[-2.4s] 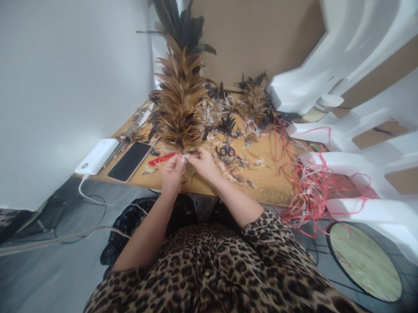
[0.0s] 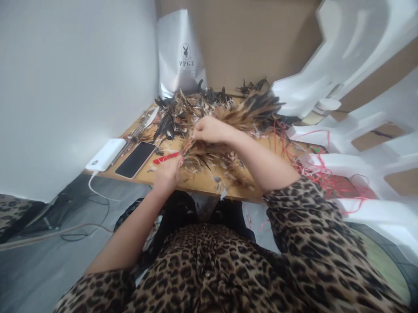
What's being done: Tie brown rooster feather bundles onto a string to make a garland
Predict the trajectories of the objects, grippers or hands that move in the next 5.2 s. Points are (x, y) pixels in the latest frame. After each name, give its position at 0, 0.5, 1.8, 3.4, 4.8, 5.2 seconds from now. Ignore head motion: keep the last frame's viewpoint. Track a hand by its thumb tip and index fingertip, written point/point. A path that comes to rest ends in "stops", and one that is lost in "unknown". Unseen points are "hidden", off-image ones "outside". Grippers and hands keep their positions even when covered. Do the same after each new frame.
long brown and black feather garland: (232, 122) (218, 95) (201, 88) (224, 110) (215, 86) (177, 86)
red plastic string: (188, 144) hidden (188, 162) hidden hidden (209, 157)
left hand: (183, 165)/(184, 159) (159, 171)/(157, 171) (190, 160)/(185, 162) (188, 167)/(189, 167) (165, 165)/(160, 169) (175, 153)/(171, 154)

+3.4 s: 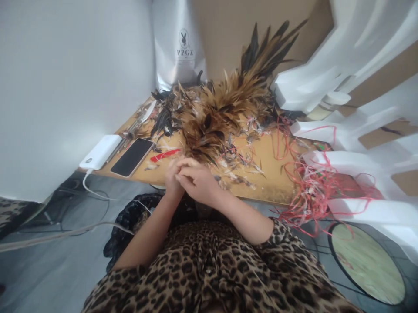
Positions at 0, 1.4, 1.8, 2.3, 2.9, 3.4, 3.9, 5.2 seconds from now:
long brown and black feather garland: (225, 104) (215, 76) (173, 77) (183, 74) (203, 81) (205, 85) (206, 78) (186, 89)
red plastic string: hidden hidden (209, 154) (184, 154) (190, 156) (194, 157) (194, 155) hidden
left hand: (186, 165)/(187, 165) (162, 164)/(156, 167) (172, 151)/(168, 152) (184, 153)/(181, 155) (191, 162)/(188, 153) (193, 159)/(195, 159) (195, 158)/(191, 162) (191, 153)/(188, 155)

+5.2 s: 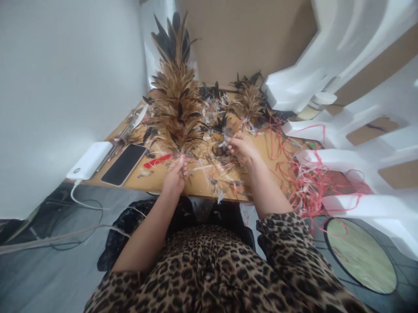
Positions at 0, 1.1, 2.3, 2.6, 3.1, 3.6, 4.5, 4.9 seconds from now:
long brown and black feather garland: (178, 94) (181, 96) (200, 90) (236, 116) (232, 131) (226, 111) (194, 83) (201, 88)
red plastic string: hidden hidden (179, 163) (183, 154) (223, 149) (235, 157) (261, 174) (262, 175)
small brown feather bundle: (226, 135) (185, 154) hidden hidden hidden hidden hidden hidden
left hand: (185, 158)/(183, 160) (186, 162)/(184, 161) (182, 163)/(182, 157) (189, 167)/(190, 159) (181, 171)/(183, 162) (160, 177)/(159, 173) (177, 161)/(173, 160) (178, 163)/(175, 160)
right hand: (226, 140)/(232, 141) (181, 159)/(190, 159) (182, 165)/(185, 170) (186, 146)/(188, 149) (197, 137)/(199, 137) unknown

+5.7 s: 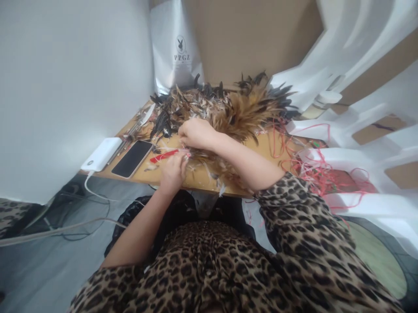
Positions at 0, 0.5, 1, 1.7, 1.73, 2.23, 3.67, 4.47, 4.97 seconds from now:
long brown and black feather garland: (236, 117) (217, 136) (224, 119) (191, 85) (191, 86) (196, 92) (191, 92) (192, 96) (194, 95)
red plastic string: (185, 149) (210, 127) (254, 142) (259, 160) (258, 160) (261, 160) hidden (263, 159) (263, 159)
small brown feather bundle: hidden hidden hidden hidden hidden (254, 114) (258, 114) (194, 145) (193, 145)
left hand: (188, 162)/(188, 155) (169, 170)/(170, 162) (164, 172)/(164, 171) (185, 156)/(182, 154) (184, 156)/(183, 154) (189, 158)/(187, 159) (189, 158)/(187, 156) (191, 156)/(190, 156) (192, 156)/(192, 158)
right hand: (183, 141)/(183, 143) (229, 111)/(232, 113) (259, 139)/(261, 143) (189, 155)/(190, 160) (190, 154)/(189, 160) (192, 157)/(189, 163) (258, 123)/(260, 127) (193, 152)/(197, 152) (192, 154)/(195, 154)

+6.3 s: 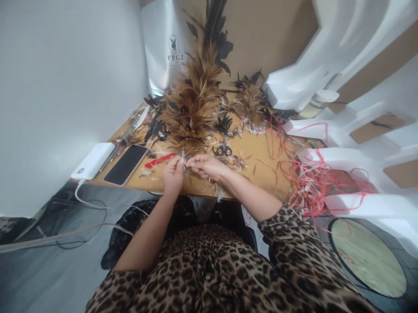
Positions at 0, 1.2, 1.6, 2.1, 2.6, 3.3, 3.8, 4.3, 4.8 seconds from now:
long brown and black feather garland: (199, 91) (240, 126) (224, 147) (176, 74) (185, 65) (179, 88) (185, 91) (204, 91) (217, 100)
red plastic string: (263, 163) (189, 147) (215, 145) (226, 139) (234, 143) (260, 159) (260, 162) (257, 160) (256, 161)
left hand: (184, 160)/(186, 161) (187, 167)/(192, 155) (172, 170)/(181, 160) (151, 163)/(146, 166) (177, 152)/(169, 155) (176, 156)/(175, 154) (183, 159)/(181, 163) (184, 163)/(186, 168) (175, 164)/(177, 173)
right hand: (188, 164)/(188, 165) (189, 148)/(189, 147) (206, 130)/(207, 130) (261, 127)/(264, 131) unknown

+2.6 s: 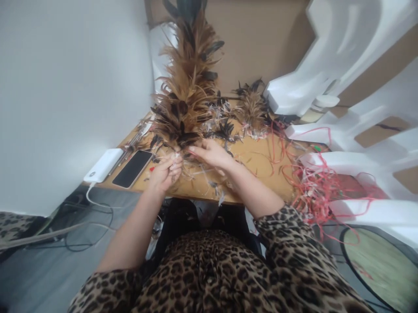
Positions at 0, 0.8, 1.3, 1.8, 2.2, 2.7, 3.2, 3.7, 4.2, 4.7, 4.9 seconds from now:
long brown and black feather garland: (186, 80) (181, 100) (186, 101) (204, 101) (216, 109) (209, 134) (192, 119) (172, 102) (177, 100) (191, 101) (196, 100)
red plastic string: (235, 149) (257, 163) (257, 166) (255, 164) (253, 165) (209, 124) (208, 150) (205, 161) (251, 164) (253, 162) (255, 161)
left hand: (179, 157)/(171, 160) (178, 160)/(178, 159) (185, 163)/(182, 167) (186, 167)/(187, 172) (177, 168)/(179, 177) (161, 176)/(160, 184) unknown

